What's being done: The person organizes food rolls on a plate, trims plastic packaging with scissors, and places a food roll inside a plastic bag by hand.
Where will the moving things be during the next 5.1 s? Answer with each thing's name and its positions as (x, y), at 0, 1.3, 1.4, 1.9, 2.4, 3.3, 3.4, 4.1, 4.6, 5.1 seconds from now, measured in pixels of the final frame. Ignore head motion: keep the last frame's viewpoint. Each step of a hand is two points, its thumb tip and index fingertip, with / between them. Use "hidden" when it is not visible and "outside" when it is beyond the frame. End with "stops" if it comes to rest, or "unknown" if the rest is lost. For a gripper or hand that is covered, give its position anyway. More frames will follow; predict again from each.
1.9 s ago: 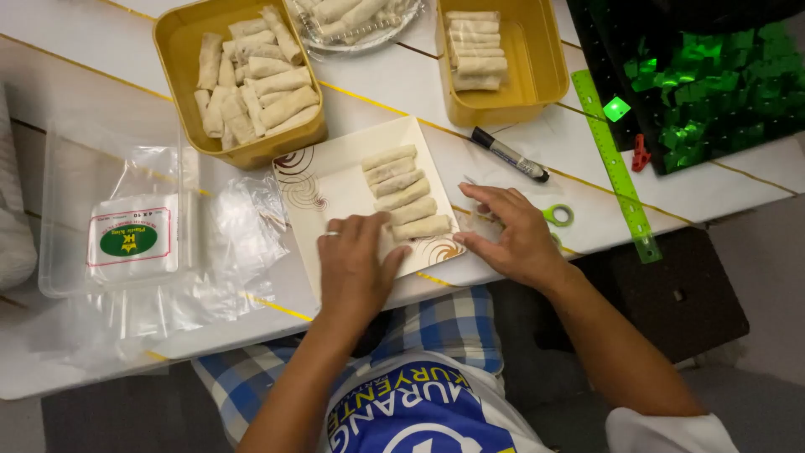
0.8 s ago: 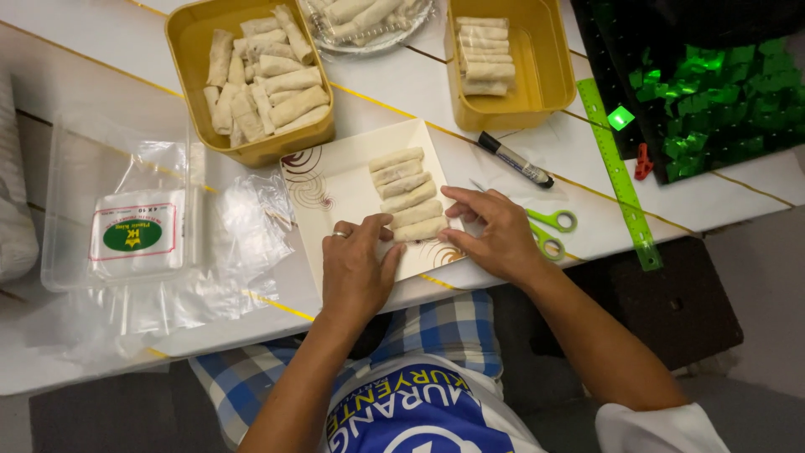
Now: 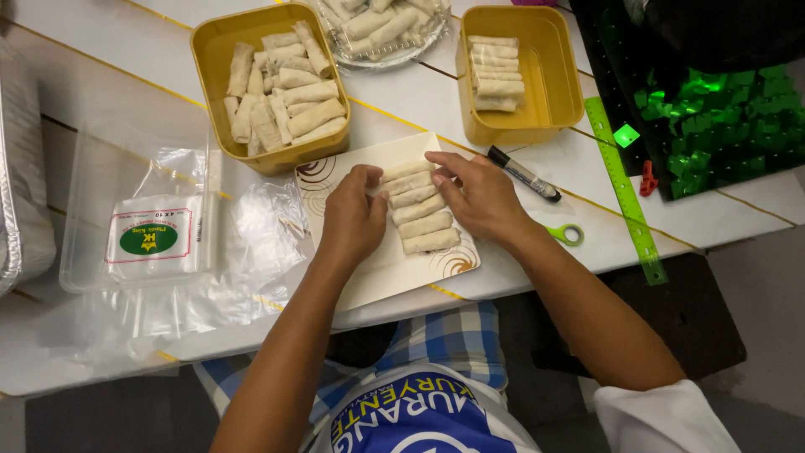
grayish spring roll: (407, 184) (346, 192) (343, 189) stops
left hand: (382, 195)/(379, 175) (330, 206)/(336, 177) (327, 200)/(332, 179) (324, 186)/(325, 167) (378, 221)/(389, 215) (378, 218)/(389, 204) (379, 217)/(388, 205) (392, 234)/(390, 231) (381, 220)/(388, 212) (384, 223)/(388, 211)
right hand: (439, 177)/(427, 156) (454, 176)/(445, 156) (457, 180)/(449, 159) (459, 187)/(460, 160) (436, 177)/(438, 159) (436, 183)/(440, 167) (437, 183)/(442, 167) (446, 201)/(443, 192) (453, 196)/(445, 189) (449, 200)/(447, 184)

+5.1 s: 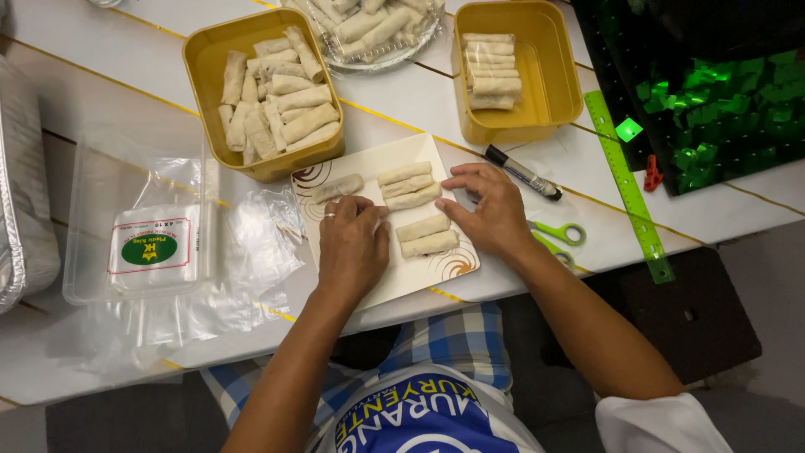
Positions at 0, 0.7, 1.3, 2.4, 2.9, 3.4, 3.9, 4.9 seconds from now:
pale spring roll: (429, 244) (429, 244) (429, 244) (429, 244) (430, 244) (424, 229) (418, 231) (418, 231)
left hand: (381, 227)/(384, 215) (381, 231)/(381, 220) (385, 251)/(396, 243) (377, 237)/(384, 220) (405, 269)/(396, 248) (403, 246)/(395, 237) (395, 248)/(375, 202) (385, 226)/(380, 197)
right hand: (446, 202)/(443, 186) (458, 207)/(460, 194) (455, 226)/(447, 219) (453, 205)/(442, 190) (451, 255)/(454, 226) (445, 230)/(446, 213) (452, 210)/(447, 185) (426, 209)/(425, 177)

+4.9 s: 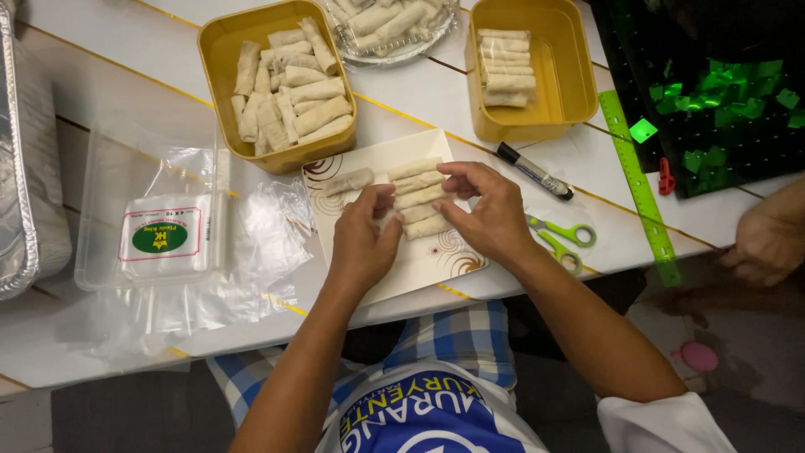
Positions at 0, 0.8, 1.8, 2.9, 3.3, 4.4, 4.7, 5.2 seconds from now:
long pale spring roll: (420, 196) (406, 215) (370, 244) stops
pale spring roll: (421, 211) hidden (422, 192) stops
pale spring roll: (428, 226) (428, 226) (427, 206) stops
left hand: (397, 219)/(392, 191) (382, 232)/(383, 215) (359, 253)/(362, 238) (357, 265)/(351, 230) (303, 275)/(290, 261) (289, 269)/(280, 255) stops
right hand: (438, 204)/(438, 171) (426, 217)/(429, 179) (426, 210)/(434, 176) (445, 200)/(461, 151) (381, 91)/(366, 79) (283, 90)/(283, 90) (296, 72)/(270, 59) (308, 31)/(293, 20)

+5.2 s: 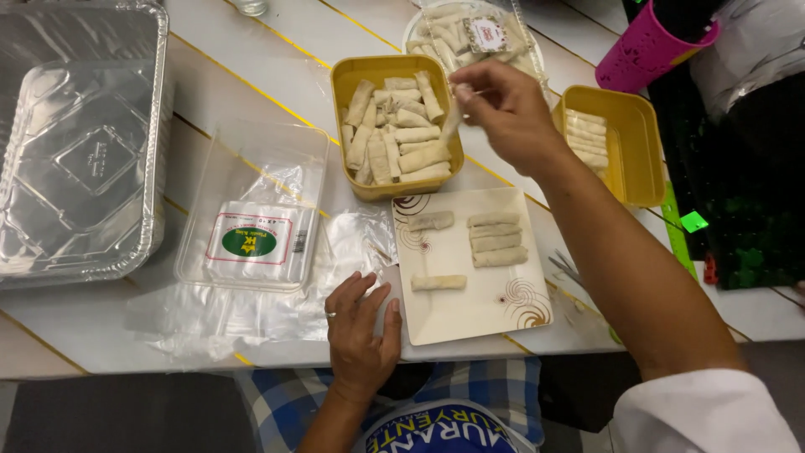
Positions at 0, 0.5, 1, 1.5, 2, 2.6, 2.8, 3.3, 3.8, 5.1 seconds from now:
pale spring roll: (453, 117) (519, 271) (512, 274) (510, 273) (511, 273) (508, 273) (507, 275) (502, 280) (510, 284) (435, 237)
right hand: (460, 94)/(450, 83) (536, 276)/(540, 254) (532, 284)/(535, 269) (530, 278)/(540, 251) (529, 283)/(546, 251) (523, 285)/(538, 262) (520, 290)/(530, 272) (516, 294)/(524, 280) (521, 298)/(520, 281) (446, 249)/(454, 225)

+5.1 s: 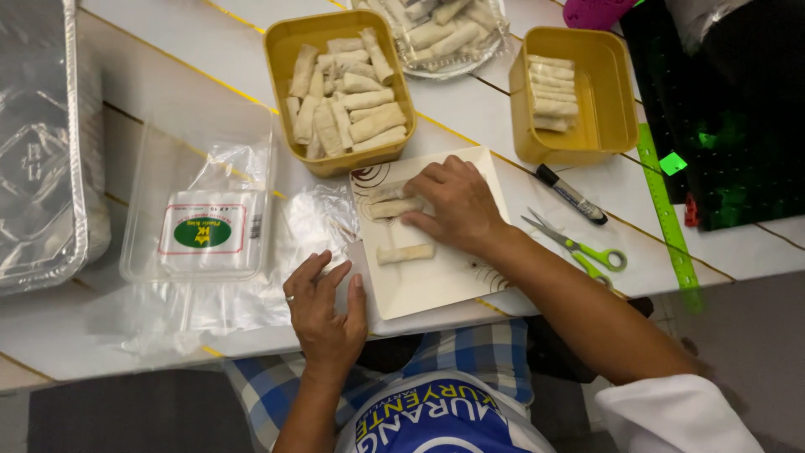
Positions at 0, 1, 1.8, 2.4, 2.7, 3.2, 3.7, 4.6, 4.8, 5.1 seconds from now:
long pale spring roll: (376, 55) (376, 55) (376, 55) (376, 55) (376, 55) (373, 39) (373, 46) (445, 222) (408, 263) (401, 278)
left hand: (353, 277)/(347, 266) (351, 274)/(345, 260) (345, 270)/(340, 257) (341, 269)/(337, 258) (340, 270)/(335, 258) (343, 269)/(340, 259) (343, 273)/(340, 263) (380, 303)/(369, 279) (418, 301)/(399, 261) (414, 304)/(415, 278)
right hand: (404, 219)/(409, 193) (398, 69)/(378, 45) (365, 67)/(365, 65) (350, 63)/(370, 65) (350, 69)/(368, 57) (370, 60)/(382, 61) (376, 51)/(369, 38) (453, 243)/(450, 210) (418, 293)/(413, 260) (413, 314)/(413, 283)

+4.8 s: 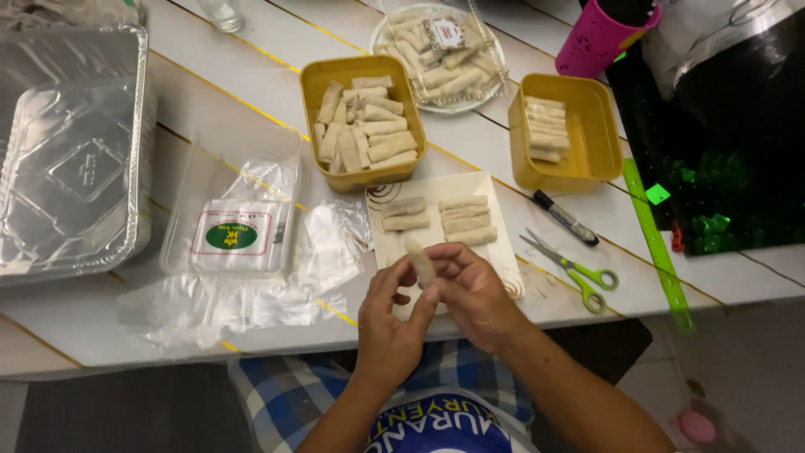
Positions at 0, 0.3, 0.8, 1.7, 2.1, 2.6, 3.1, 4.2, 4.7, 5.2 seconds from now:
long pale spring roll: (421, 266) (415, 278) (447, 299) (479, 294) (478, 267) (475, 260) (478, 251) stops
left hand: (433, 290)/(416, 256) (429, 293)/(430, 271) (445, 310)/(449, 287) (472, 304)/(471, 277) (471, 284)/(476, 252) (462, 277)/(458, 252) (462, 259)/(459, 239) (453, 271)/(449, 252) stops
right hand: (432, 284)/(428, 257) (428, 304)/(428, 277) (452, 313)/(446, 285) (491, 301)/(492, 286) (501, 268)/(497, 261) (493, 263)/(498, 251) (493, 255)/(514, 231) (490, 257)/(499, 247) (491, 249)/(506, 231) (491, 252)/(512, 226)

